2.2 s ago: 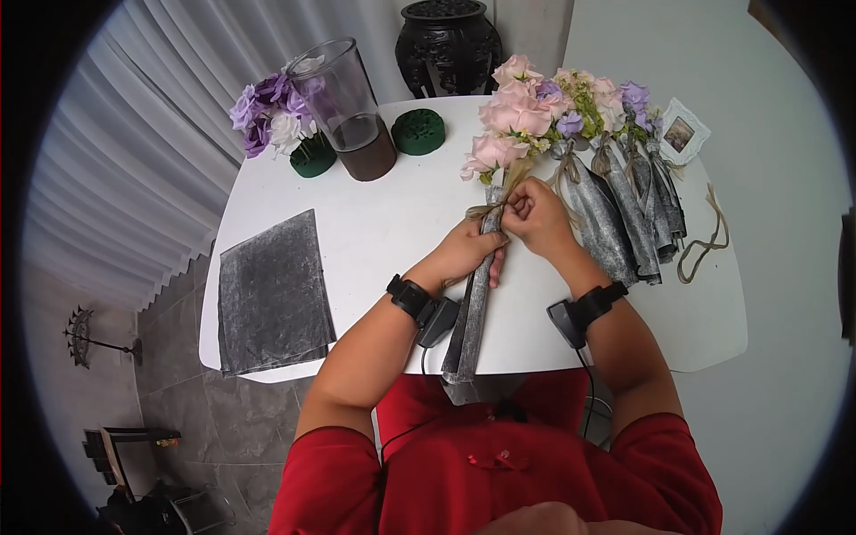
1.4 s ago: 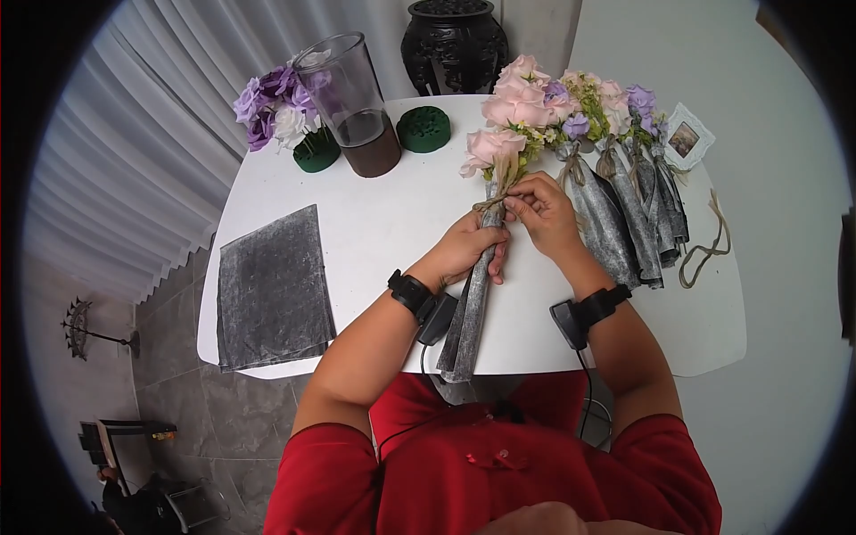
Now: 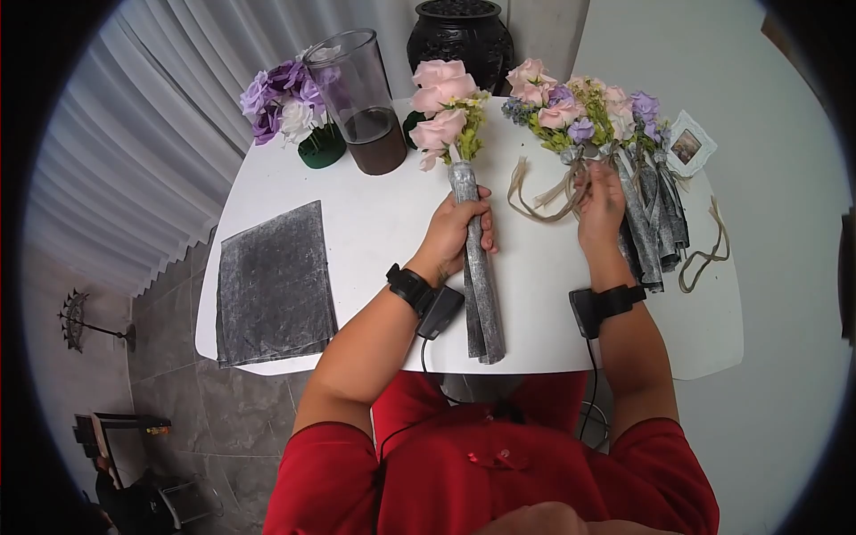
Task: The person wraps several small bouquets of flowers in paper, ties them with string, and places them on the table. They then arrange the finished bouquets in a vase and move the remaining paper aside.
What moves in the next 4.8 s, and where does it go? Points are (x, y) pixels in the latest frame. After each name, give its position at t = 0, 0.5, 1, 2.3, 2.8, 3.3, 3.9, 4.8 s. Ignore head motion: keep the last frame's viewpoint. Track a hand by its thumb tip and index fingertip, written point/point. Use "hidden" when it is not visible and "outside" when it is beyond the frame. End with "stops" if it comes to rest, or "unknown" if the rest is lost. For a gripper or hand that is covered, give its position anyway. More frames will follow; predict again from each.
pink rose bouquet in gray paper: (468, 207) (495, 215) (489, 216) (488, 216) (495, 230) (499, 239) (498, 237) (509, 251)
tan twine string: (551, 211) (536, 185) (524, 201) (526, 195) (479, 197) (495, 201) (495, 196) (498, 219)
left hand: (484, 203)/(489, 192) (512, 227)/(522, 220) (506, 221)/(515, 216) (480, 193)/(503, 205) (499, 211)/(489, 214) (502, 218)/(493, 218) (495, 204)/(496, 205) (505, 228)/(512, 224)
right hand: (596, 167)/(589, 164) (541, 181)/(542, 186) (530, 193)/(533, 197) (537, 189)/(527, 189) (511, 204)/(503, 201) (508, 204)/(503, 204) (510, 201)/(503, 203) (506, 218)/(505, 211)

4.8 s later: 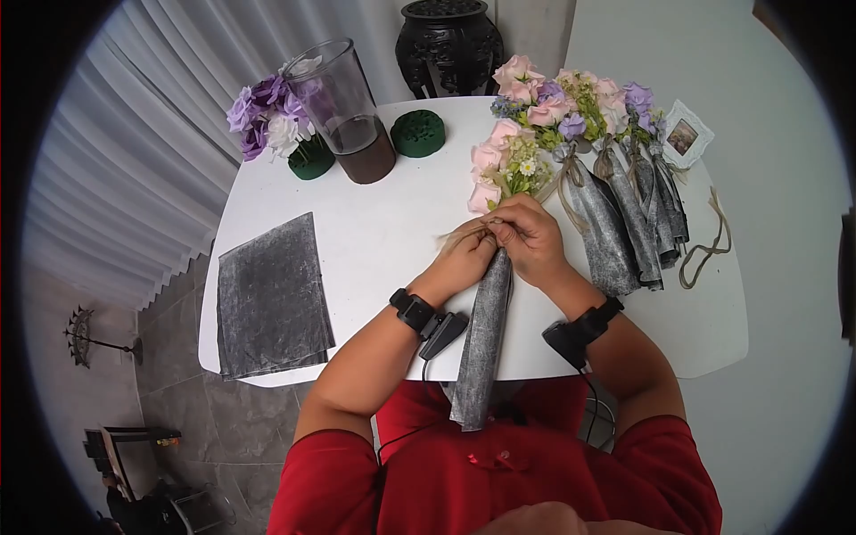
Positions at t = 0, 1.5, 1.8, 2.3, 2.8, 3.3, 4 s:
pink rose bouquet in gray paper: (499, 257) (500, 255) (490, 244) (496, 241) (494, 238) (501, 237) (484, 246)
tan twine string: (487, 225) (501, 224) (496, 204) (485, 208) (488, 211) (495, 219) (492, 230)
left hand: (495, 234)/(502, 229) (504, 234)/(507, 237) (487, 212)/(490, 217) (485, 211)/(496, 218) (487, 209)/(487, 206) (490, 228)/(487, 222) (482, 223)/(481, 217)
right hand: (493, 224)/(492, 218) (508, 200)/(517, 179) (525, 190)/(533, 166) (497, 218)/(495, 203) (499, 221)/(501, 209) (503, 224)/(502, 216) (494, 221)/(485, 211)

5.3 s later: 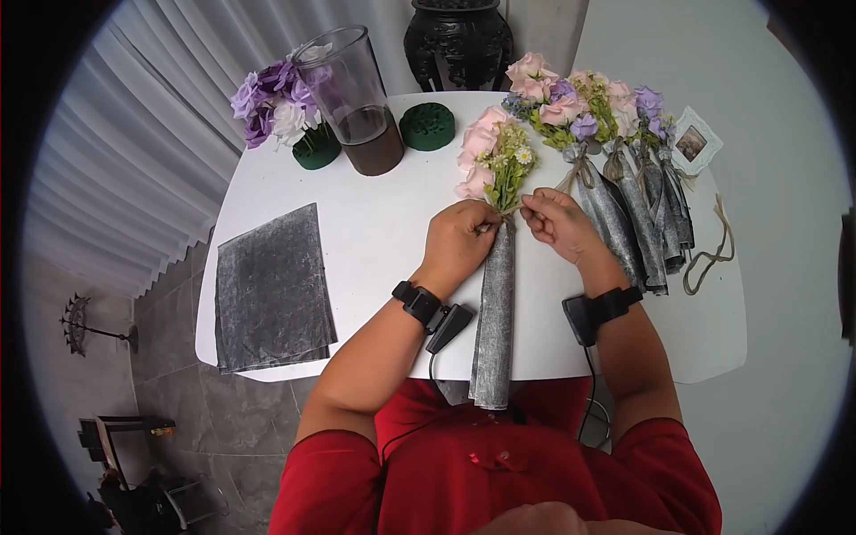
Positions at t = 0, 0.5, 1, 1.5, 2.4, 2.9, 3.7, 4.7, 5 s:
left hand: (492, 225)/(494, 218) (488, 213)/(480, 213) (483, 212)/(471, 212) (503, 228)/(499, 212) (502, 225)/(508, 216) (503, 215)/(497, 226) (501, 227)/(497, 216) (487, 217)/(483, 209) (494, 226)/(490, 216)
right hand: (529, 200)/(530, 208) (529, 198)/(538, 223) (519, 213)/(529, 228) (513, 217)/(523, 225) (505, 218)/(501, 215) (506, 214)/(517, 203) (508, 213)/(511, 216) (506, 222)/(509, 219) (505, 228)/(503, 228)

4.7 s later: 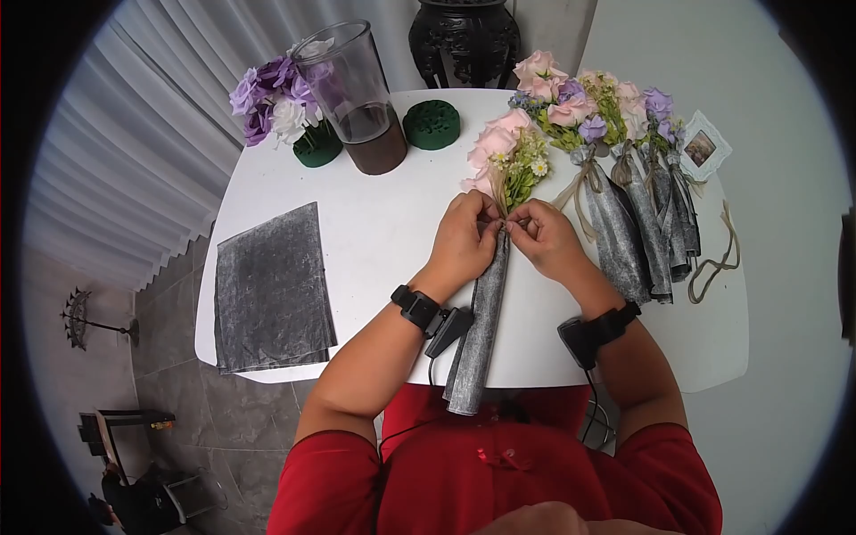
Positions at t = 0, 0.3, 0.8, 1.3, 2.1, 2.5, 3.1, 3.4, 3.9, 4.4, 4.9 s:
pink rose bouquet in gray paper: (498, 249) (499, 251) (505, 249) (504, 247) (497, 247) (486, 237) (483, 223) (501, 228) (528, 181) stops
tan twine string: (503, 214) (506, 219) (509, 215) (506, 218) (500, 221) (491, 217) (490, 195) (506, 196) (525, 152) stops
left hand: (491, 221)/(488, 213) (498, 231)/(494, 220) (501, 230)/(502, 223) (506, 229)/(497, 224) (489, 214)/(482, 210) (470, 211)/(467, 208) (466, 193)/(465, 198) (488, 203)/(485, 206) (490, 210)/(491, 194) (492, 214)/(498, 212) (492, 210)/(496, 208)
right hand: (511, 227)/(514, 223) (510, 233)/(508, 232) (519, 221)/(515, 225) (514, 220)/(512, 222) (509, 223)/(520, 228) (515, 221)/(528, 226) (510, 221)/(509, 225) (493, 236)/(507, 203) (534, 197)/(554, 164) (547, 185)/(551, 194) (572, 194)/(592, 178)

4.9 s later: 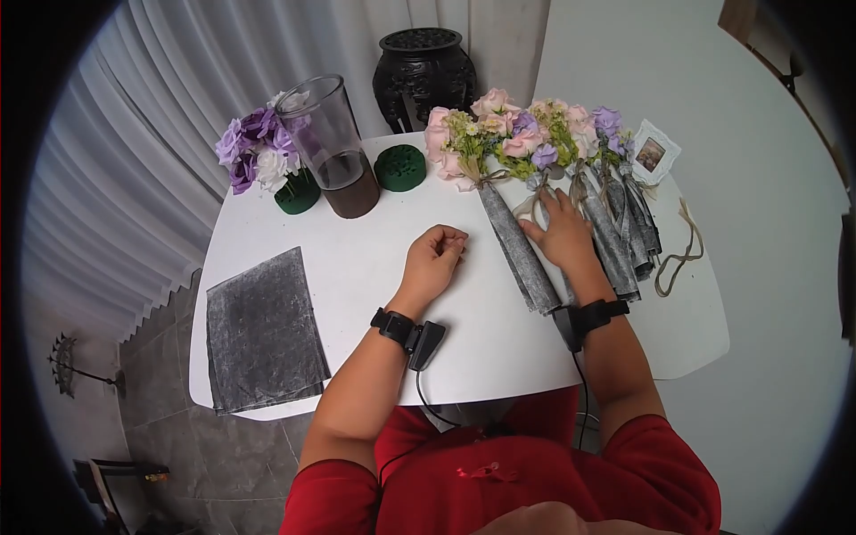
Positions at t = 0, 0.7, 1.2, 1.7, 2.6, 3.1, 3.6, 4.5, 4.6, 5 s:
pink rose bouquet in gray paper: (495, 207) (461, 241) (456, 246) (456, 249) (456, 248) (457, 250) (442, 262) stops
pink and lilac bouquet in gray paper: (548, 203) (492, 262) (492, 262) (492, 262) (492, 262) (492, 262) (475, 276) (480, 291) stops
pale pink and green bouquet in gray paper: (588, 201) (576, 194) (528, 238) (511, 252) (511, 252) (511, 252) (511, 252) (538, 295) (537, 295) (524, 281)
pink and blue bouquet in crumpled gray paper: (615, 195) (615, 195) (615, 195) (606, 198) (556, 243) stops
purple bouquet in gray paper: (631, 187) (631, 187) (631, 187) (631, 187) (631, 187) (598, 204) (571, 223) (596, 230) (596, 230) (589, 223)
tan twine string: (487, 181) (462, 211) (454, 215) (454, 216) (453, 215) (452, 218) (449, 225) (442, 243) stops
tan twine string: (682, 257) (682, 257) (682, 257) (682, 257) (682, 257) (682, 257) (682, 257) (631, 266) (575, 297) (501, 294)
left hand: (461, 240)/(464, 238) (469, 249)/(466, 236) (464, 247)/(461, 240) (464, 246)/(460, 240) (462, 243)/(460, 240) (462, 243)/(460, 239) (474, 251)/(471, 232) (563, 311)/(552, 230) (548, 290)/(539, 220) (469, 209)/(494, 215)
right hand: (532, 216)/(549, 199) (567, 209)/(580, 176) (534, 244)/(553, 248) (601, 212)/(617, 191) (625, 191)/(639, 184) (598, 220)/(611, 201) (566, 248)/(582, 223) (569, 263)/(568, 255) (491, 355)/(488, 334) (585, 228)/(606, 207)

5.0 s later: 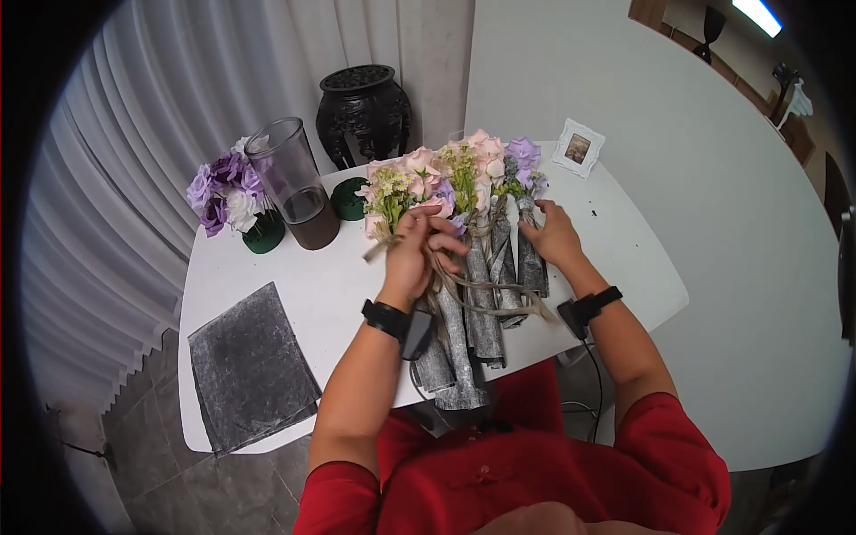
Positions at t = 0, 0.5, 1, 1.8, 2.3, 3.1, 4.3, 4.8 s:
pink and lilac bouquet in gray paper: (444, 284) (444, 284) (444, 284) (441, 270) (442, 267) (440, 269) (433, 270) (422, 285)
pale pink and green bouquet in gray paper: (475, 262) (475, 262) (475, 262) (471, 229) (473, 222) (470, 230) (452, 239) (430, 261)
pink and blue bouquet in crumpled gray paper: (502, 233) (502, 233) (502, 233) (487, 225) (483, 218) (489, 225) (489, 230) (487, 233)
purple bouquet in gray paper: (528, 217) (587, 231) (575, 249) (561, 284) (550, 214) (588, 255) (623, 284) (577, 242)
tan twine string: (461, 284) (508, 301) (506, 310) (497, 307) (493, 303) (494, 306) (495, 299) (504, 301)
left hand: (422, 218)/(444, 220) (505, 300)/(515, 286) (509, 301)/(511, 296) (503, 276)/(490, 288) (497, 274)/(482, 285) (504, 277)/(491, 285) (496, 272)/(493, 272) (500, 288)/(488, 287)
right hand: (526, 222)/(541, 200) (584, 248)/(589, 221) (575, 269)/(578, 241) (571, 312)/(568, 280) (549, 227)/(554, 203) (589, 270)/(598, 250) (625, 309)/(630, 284) (588, 267)/(587, 245)

